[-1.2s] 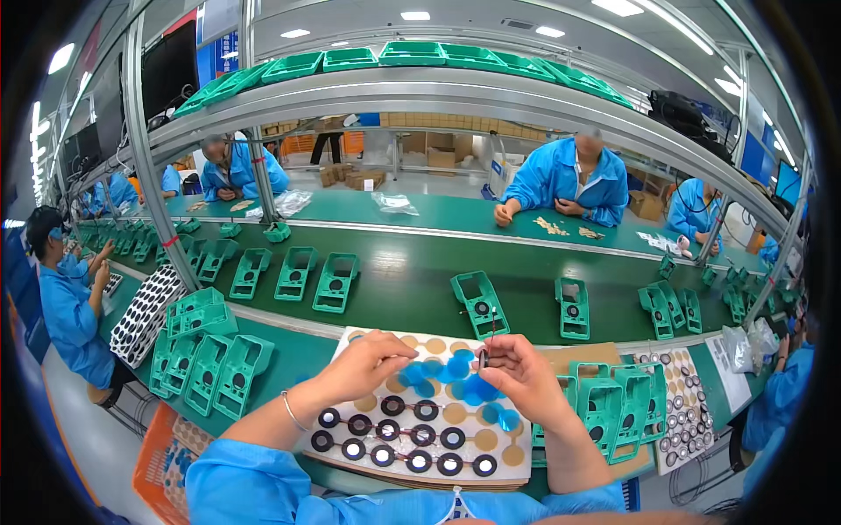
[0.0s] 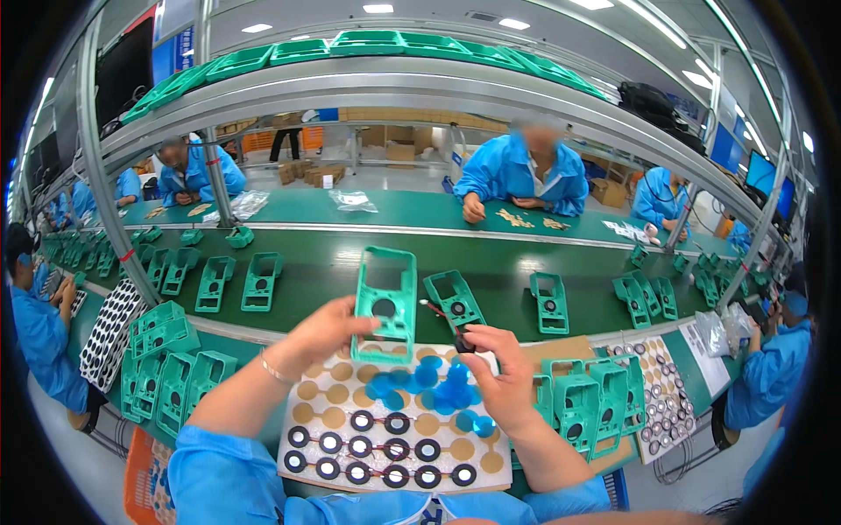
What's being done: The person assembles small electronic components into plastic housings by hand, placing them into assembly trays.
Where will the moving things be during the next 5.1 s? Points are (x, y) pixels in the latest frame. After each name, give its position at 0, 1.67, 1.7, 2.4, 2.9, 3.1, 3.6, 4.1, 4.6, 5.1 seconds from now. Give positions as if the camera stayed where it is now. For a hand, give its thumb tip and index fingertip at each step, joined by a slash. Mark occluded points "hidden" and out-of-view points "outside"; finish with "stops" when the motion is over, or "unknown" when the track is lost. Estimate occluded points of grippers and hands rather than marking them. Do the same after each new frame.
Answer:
green plastic housing: (385, 304) (452, 348) (453, 349) (417, 305) stops
small round black wired speaker: (464, 341) (449, 378) (450, 377) (393, 332) stops
small round black wired speaker: (361, 420) (361, 420) (361, 420) (361, 420) (386, 413) (397, 409) (423, 400) (428, 388) (427, 390) (420, 387)
left hand: (380, 322)/(382, 315) (438, 396)/(421, 371) (439, 396)/(422, 370) (341, 290)/(334, 291) (363, 426)/(361, 418) (364, 430)/(366, 422) (406, 401)/(407, 395) (410, 394)/(412, 394) stops
right hand: (463, 360)/(470, 339) (442, 369)/(434, 357) (442, 369)/(434, 357) (466, 358)/(468, 340) (437, 386)/(436, 382) (430, 395)/(430, 388) (418, 421)/(412, 389) (424, 411)/(426, 375) (422, 410)/(424, 377) (420, 405)/(417, 371)

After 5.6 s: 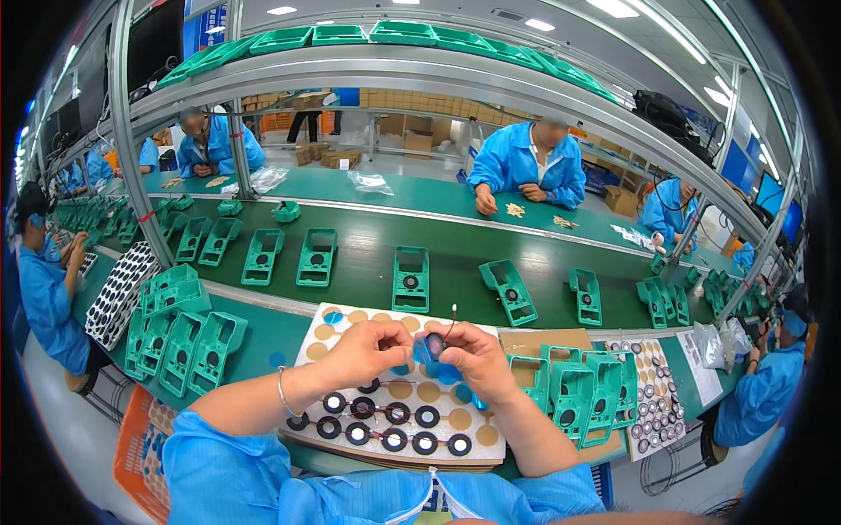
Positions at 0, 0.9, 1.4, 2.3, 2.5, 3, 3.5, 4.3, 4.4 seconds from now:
green plastic housing: (317, 257) (317, 257) (330, 261) (447, 303) (444, 316) (429, 314) (420, 310) (450, 297) (434, 285)
small round black wired speaker: (435, 345) (449, 322) (489, 310) (478, 311) (451, 325) (427, 332) (423, 327) (443, 315) (429, 289)
left hand: (410, 354)/(407, 355) (367, 313)/(351, 315) (307, 266)/(297, 262) (393, 337)/(399, 324) (412, 356)/(412, 337) (413, 365)/(414, 340) (412, 360)/(413, 335) (420, 339)/(415, 320) (405, 306)/(398, 294)
right hand: (440, 353)/(431, 330) (462, 332)/(443, 310) (475, 315)/(448, 301) (484, 325)/(458, 310) (443, 353)/(443, 329) (430, 361)/(423, 343) (428, 363)/(420, 342) (443, 329)/(444, 313) (455, 321)/(459, 305)

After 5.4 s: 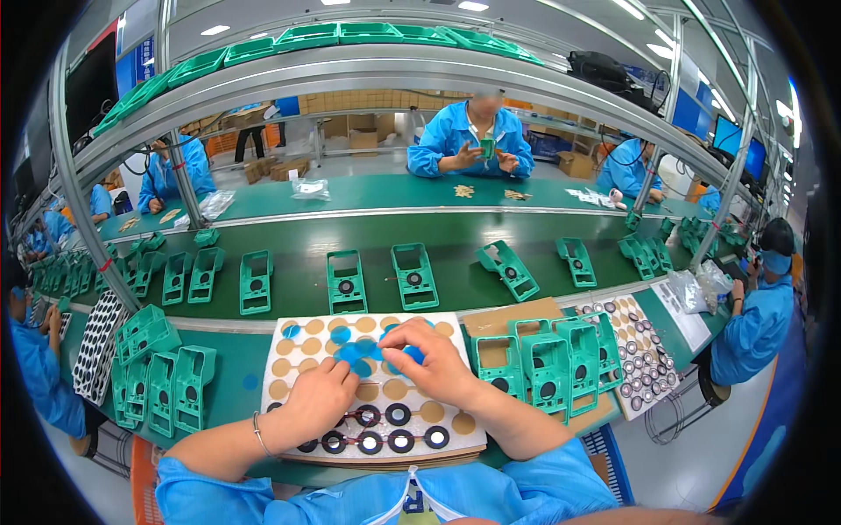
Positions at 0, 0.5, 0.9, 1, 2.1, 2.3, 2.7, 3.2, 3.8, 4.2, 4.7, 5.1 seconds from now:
small round black wired speaker: (350, 369) (358, 357) (385, 359) (384, 358) (386, 352) (387, 350) (416, 307) (426, 296) (418, 305) stops
round blue protective film: hidden (358, 357) (385, 359) (383, 358) (381, 354) (381, 354) (337, 277) (370, 320) hidden hidden hidden hidden
left hand: (348, 394)/(347, 386) (345, 335)/(346, 336) (367, 342)/(370, 340) (365, 345)/(369, 344) (373, 351)/(374, 357) (373, 350)/(373, 353) (325, 273)/(325, 274) (353, 316)/(356, 315) (325, 319)/(326, 319) (295, 345)/(295, 330) (288, 319)/(284, 315) (284, 278)/(272, 285)
right hand: (388, 355)/(384, 344) (386, 349)/(376, 355) (402, 353)/(381, 345) (398, 356)/(376, 343) (390, 372)/(376, 339) (390, 366)/(375, 333) (421, 317)/(413, 288) (432, 306)/(426, 279) (425, 312)/(416, 286) (422, 312)/(413, 293) (418, 314)/(409, 293) (425, 309)/(415, 291)

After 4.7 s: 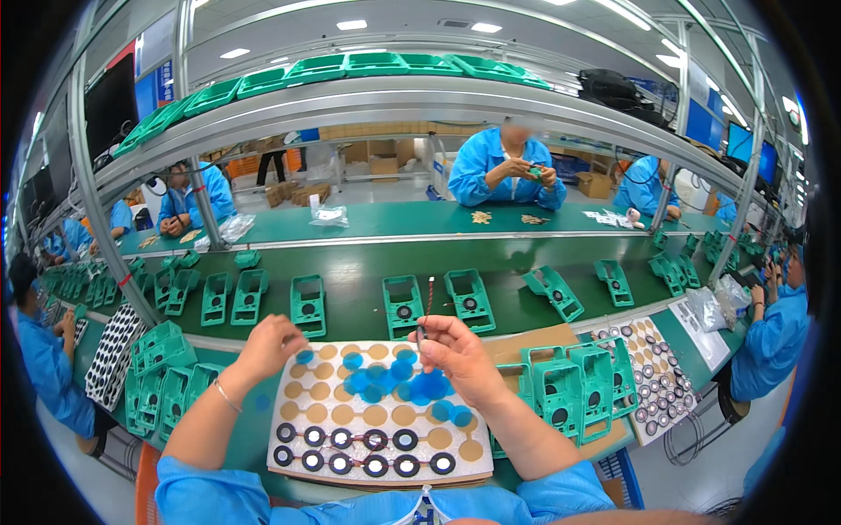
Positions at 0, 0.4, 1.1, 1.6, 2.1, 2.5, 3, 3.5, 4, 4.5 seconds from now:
green plastic housing: (307, 304) (307, 304) (361, 297) (399, 350) (384, 346) (377, 338) (387, 339) (370, 332) (352, 314) (352, 314)
small round black wired speaker: (422, 336) (406, 332) (481, 310) (390, 349) (373, 346) (369, 344) (381, 361) (369, 333) (352, 319) (352, 319)
left hand: (301, 344)/(298, 341) (300, 304)/(289, 310) (337, 300)/(341, 301) (394, 368)/(390, 355) (389, 369)/(387, 351) (390, 367)/(382, 348) (401, 382)/(391, 355) (375, 326)/(379, 322) (343, 289)/(336, 296) (281, 430)/(284, 424)
right hand: (427, 344)/(420, 324) (434, 340)/(426, 321) (433, 333)/(427, 318) (411, 365)/(403, 352) (412, 371)/(399, 355) (416, 354)/(430, 325) (408, 363)/(408, 351) (432, 339)/(432, 330) (432, 345)/(434, 328) (404, 378)/(406, 369)

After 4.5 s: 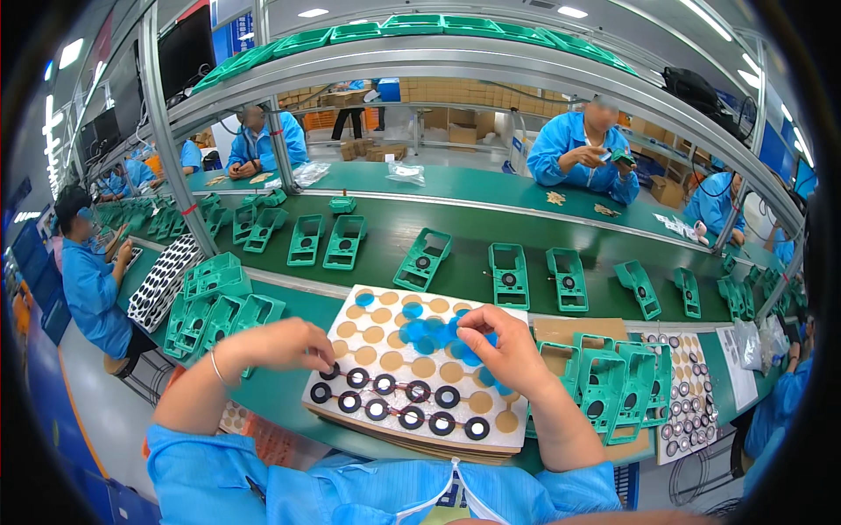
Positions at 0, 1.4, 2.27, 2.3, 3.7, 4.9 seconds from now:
green plastic housing: (344, 243) (344, 243) (344, 243) (344, 243) (344, 243) (469, 293)
small round black wired speaker: (328, 370) (459, 319) (476, 313) (475, 312) (496, 291) (465, 303)
left hand: (325, 367)/(329, 362) (459, 300)/(462, 298) (460, 312)/(463, 314) (460, 311)/(463, 315) (374, 226)/(372, 227) (450, 322)/(455, 306)
right hand: (462, 334)/(465, 325) (475, 313)/(452, 312) (467, 325)/(476, 299) (467, 325)/(475, 299) (494, 300)/(496, 273) (470, 322)/(466, 304)

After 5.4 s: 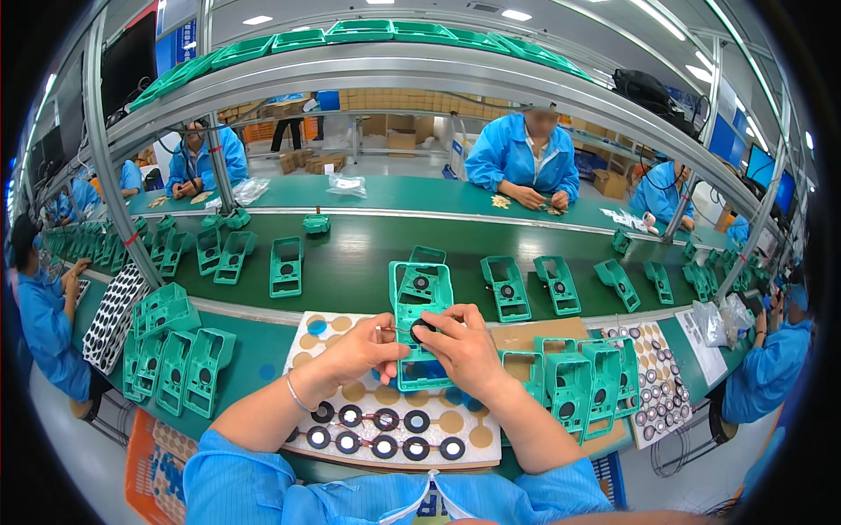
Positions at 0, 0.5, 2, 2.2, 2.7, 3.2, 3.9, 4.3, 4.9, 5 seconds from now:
green plastic housing: (423, 325) (419, 307) (368, 283) stops
small round black wired speaker: (422, 329) (421, 321) (369, 286) stops
left hand: (408, 348)/(410, 333) (408, 347)/(408, 322) (290, 298)/(291, 296) (270, 382)/(271, 359) (266, 372)/(266, 369) (269, 367)/(269, 358) (271, 368)/(271, 362) (268, 378)/(266, 365) (284, 370)/(278, 359) (286, 372)/(278, 360)
right hand: (432, 348)/(420, 329) (436, 327)/(458, 297) (450, 319)/(456, 301) (443, 328)/(447, 313) (428, 337)/(430, 323) (376, 390)/(377, 374) (367, 407)/(364, 398) (367, 407)/(368, 395) (403, 405)/(410, 395) (406, 404)/(415, 395)

